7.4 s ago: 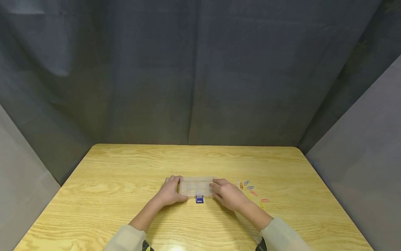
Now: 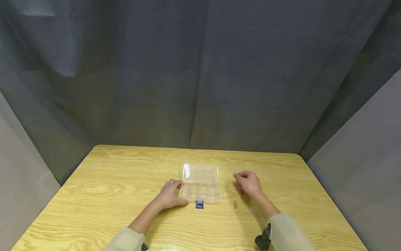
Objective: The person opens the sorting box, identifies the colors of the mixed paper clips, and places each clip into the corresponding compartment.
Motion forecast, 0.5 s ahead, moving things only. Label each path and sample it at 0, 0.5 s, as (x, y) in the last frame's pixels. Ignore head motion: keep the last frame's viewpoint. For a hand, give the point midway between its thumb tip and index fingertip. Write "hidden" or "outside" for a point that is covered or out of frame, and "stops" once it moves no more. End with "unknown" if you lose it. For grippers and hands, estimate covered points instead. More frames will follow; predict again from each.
right hand: (240, 174) (248, 181)

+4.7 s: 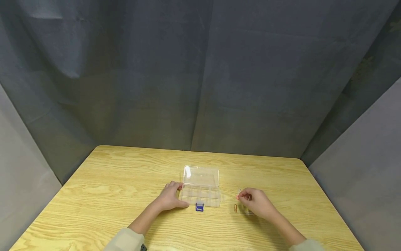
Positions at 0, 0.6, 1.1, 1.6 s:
pink paper clip: (237, 197) (227, 196) (216, 191) (204, 189)
right hand: (243, 196) (233, 195) (223, 190) (212, 188)

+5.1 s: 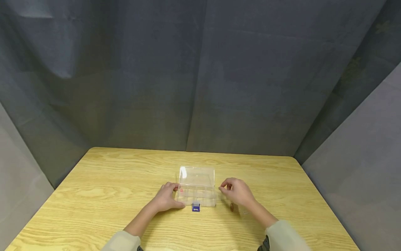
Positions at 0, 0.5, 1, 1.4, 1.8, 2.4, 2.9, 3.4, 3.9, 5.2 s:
pink paper clip: (250, 202) (250, 202) (250, 202) (250, 202) (249, 201) (248, 201) (248, 201) (247, 197) (239, 194) (220, 188)
right hand: (226, 187) (240, 192) (252, 196) (255, 201) (255, 202) (254, 203) (253, 202) (251, 198) (245, 194) (227, 189)

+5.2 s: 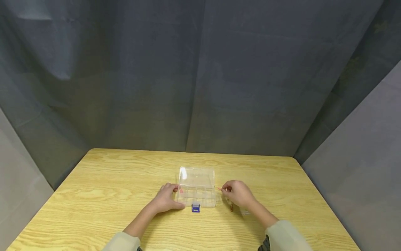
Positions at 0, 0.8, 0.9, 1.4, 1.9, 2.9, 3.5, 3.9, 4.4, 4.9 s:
pink paper clip: (220, 189) (211, 188) (209, 188) (201, 188) (192, 189) (184, 189) stops
right hand: (227, 189) (218, 188) (216, 188) (209, 187) (200, 189) (191, 189) (194, 189) (199, 190) (206, 191) (217, 190)

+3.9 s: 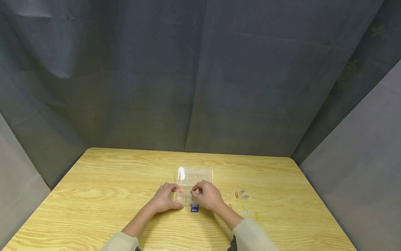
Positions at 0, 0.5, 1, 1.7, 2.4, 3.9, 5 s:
yellow paper clip: (256, 215) (256, 215) hidden hidden hidden (256, 215) (245, 206)
right hand: (198, 190) (205, 190) (216, 190) (233, 192) (247, 198) (260, 216) (251, 204)

